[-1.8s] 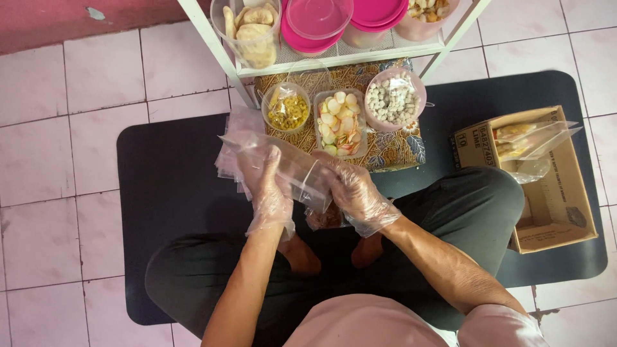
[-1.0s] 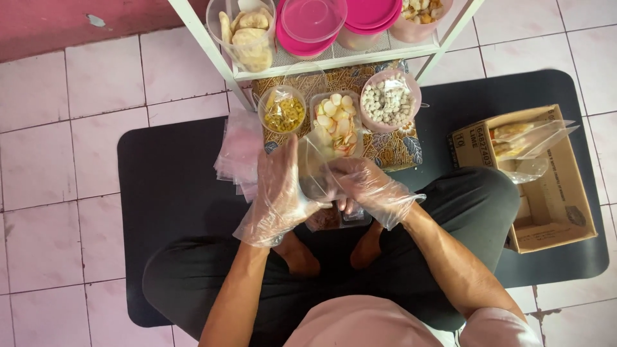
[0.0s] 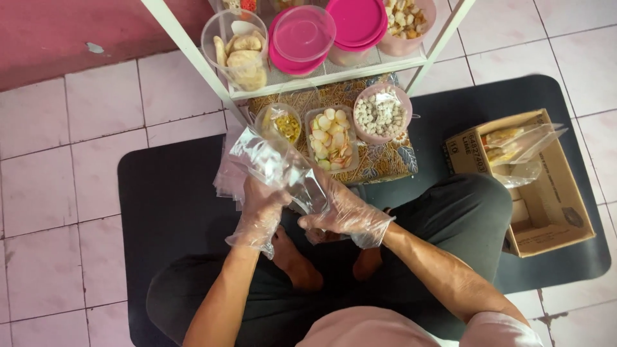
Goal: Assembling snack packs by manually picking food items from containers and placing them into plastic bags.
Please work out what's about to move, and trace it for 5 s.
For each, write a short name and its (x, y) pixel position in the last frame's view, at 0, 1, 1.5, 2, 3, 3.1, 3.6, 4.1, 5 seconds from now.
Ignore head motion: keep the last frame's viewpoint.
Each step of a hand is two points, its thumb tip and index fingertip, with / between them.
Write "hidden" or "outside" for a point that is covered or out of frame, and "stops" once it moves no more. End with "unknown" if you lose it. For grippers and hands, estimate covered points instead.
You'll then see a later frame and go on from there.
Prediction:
clear plastic bag: (281, 171) (285, 167) (306, 175) (301, 170) stops
left hand: (302, 191)/(279, 159) (311, 175)/(277, 138) (320, 191)/(299, 165) (314, 188)/(293, 160) (318, 185)/(292, 158) stops
right hand: (295, 231)/(301, 156) (354, 119)/(354, 109) (333, 122)/(329, 118) (328, 130)/(324, 126) (323, 133)/(322, 127) (316, 134)/(320, 130) (325, 137)/(320, 129) (309, 143)/(310, 141) (328, 121)/(330, 117)

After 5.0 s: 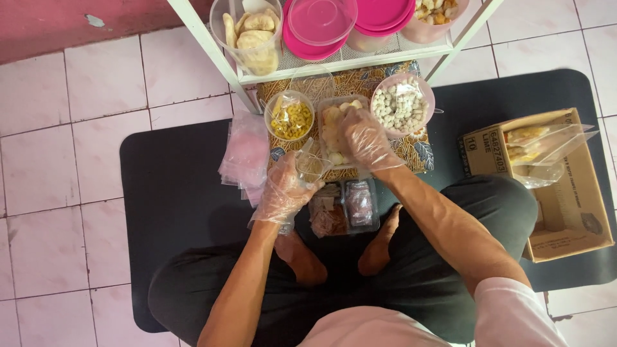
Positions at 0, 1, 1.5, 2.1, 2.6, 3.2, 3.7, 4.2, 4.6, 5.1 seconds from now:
right hand: (343, 117)/(344, 113) (343, 128)/(341, 119) (346, 124)/(344, 118) (340, 123)/(339, 114) (344, 118)/(340, 114) (343, 131)/(336, 126) (345, 123)/(342, 113) (350, 117)/(345, 116) (332, 128)/(333, 125) (340, 125)/(337, 124)

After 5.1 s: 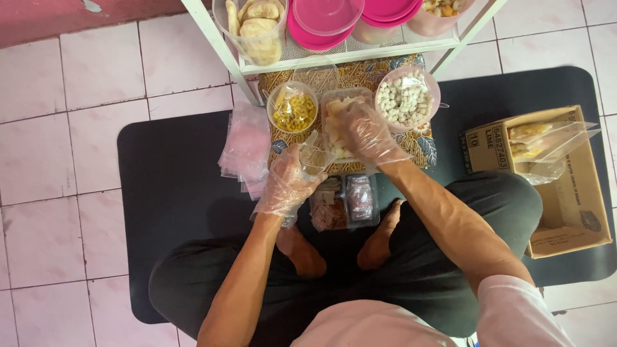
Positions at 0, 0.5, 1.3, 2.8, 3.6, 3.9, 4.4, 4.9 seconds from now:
right hand: (344, 119)/(340, 118) (339, 119)/(343, 118) (332, 123)/(342, 113) (322, 133)/(330, 122) (330, 128)/(327, 129) (340, 130)/(345, 121) (359, 126)/(353, 115) (360, 117)/(355, 113)

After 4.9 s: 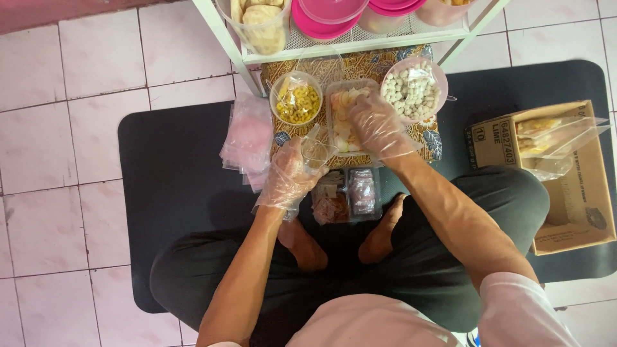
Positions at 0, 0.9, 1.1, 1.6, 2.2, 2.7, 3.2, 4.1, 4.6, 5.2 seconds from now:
clear plastic bag: (315, 151) (316, 150) (316, 151) (316, 149) (317, 149) (319, 144) (328, 168) (309, 160) (301, 142) (305, 134)
clear round lid: (333, 4) (333, 4) (333, 4) (333, 4) (333, 4) (333, 4) (333, 4) (333, 4) (333, 4) outside
stacked pink round lids: (325, 13) (325, 13) (325, 13) (325, 13) (325, 13) (325, 13) (325, 13) (325, 13) (325, 13) outside
left hand: (327, 168)/(308, 141) (328, 169)/(308, 142) (327, 168)/(305, 143) (329, 167)/(308, 141) (329, 167)/(307, 141) (339, 164)/(312, 129) (355, 184)/(298, 126) (349, 167)/(318, 125) (346, 158)/(300, 116) (342, 151)/(303, 106)
right hand: (365, 109)/(359, 105) (351, 111)/(350, 102) (355, 116)/(342, 102) (349, 110)/(348, 95) (344, 113)/(337, 101) (339, 90)/(331, 91) (321, 165)/(317, 136) (321, 134)/(326, 142) (344, 75)/(344, 84) outside/(353, 15)

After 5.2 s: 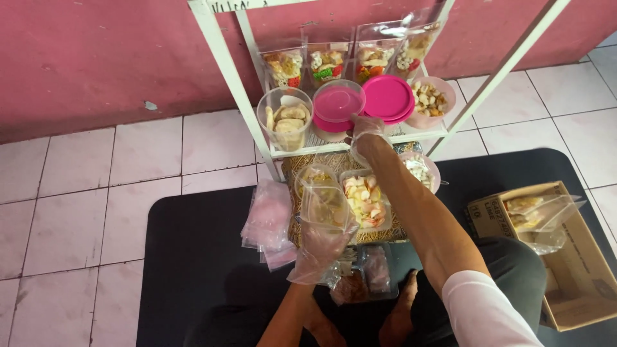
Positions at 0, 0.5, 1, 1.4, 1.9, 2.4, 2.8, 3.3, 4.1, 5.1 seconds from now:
clear plastic bag: (325, 209) (325, 204) (326, 204) (328, 206) (331, 208) (337, 207) (334, 207) (330, 203) (333, 200) (338, 201)
clear round lid: (339, 101) (341, 98) (346, 103) (430, 80) (435, 88) hidden hidden hidden hidden hidden
stacked pink round lids: (335, 109) (337, 108) (343, 108) (428, 87) (432, 96) stops
pinch of orange and yellow snack sticks: hidden hidden hidden hidden hidden hidden hidden (324, 113) (341, 101) (334, 209)
left hand: (356, 223)/(323, 188) (355, 220)/(323, 189) (361, 218)/(325, 187) (366, 221)/(329, 189) (368, 215)/(334, 188) (369, 213)/(338, 189) (357, 216)/(335, 192) (353, 214)/(316, 185) (356, 209)/(315, 186) (358, 212)/(320, 187)
right hand: (351, 111)/(351, 121) (344, 107)/(357, 123) (348, 110)/(355, 115) (434, 96)/(443, 100) (444, 101)/(447, 114) (376, 116)/(383, 115) (330, 117)/(326, 104) (327, 117)/(328, 112) (349, 112)/(345, 107) (350, 139)/(341, 133)

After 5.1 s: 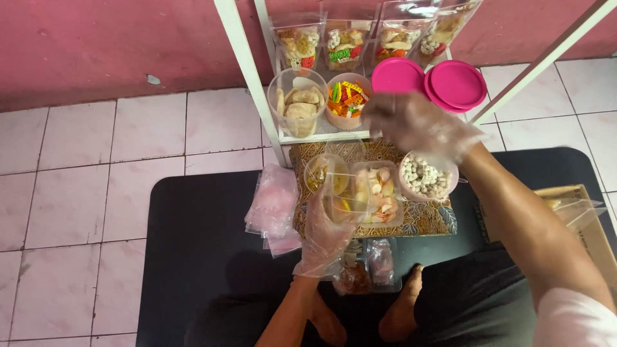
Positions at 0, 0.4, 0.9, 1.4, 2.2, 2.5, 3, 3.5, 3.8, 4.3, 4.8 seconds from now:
stacked pink round lids: (455, 86) (455, 86) (455, 86) (455, 86) (455, 86) (451, 80) (451, 84) (339, 89) (363, 83) (353, 86) (353, 86)
right hand: (366, 129)/(356, 122) (352, 95)/(346, 95) (341, 108)/(342, 91) (364, 181)/(368, 162) (430, 94)/(424, 109) (458, 87)/(441, 104) (449, 103)/(450, 107) (351, 108)/(353, 104) (367, 99)/(369, 96) (406, 93)/(413, 101) (423, 114)/(427, 113)

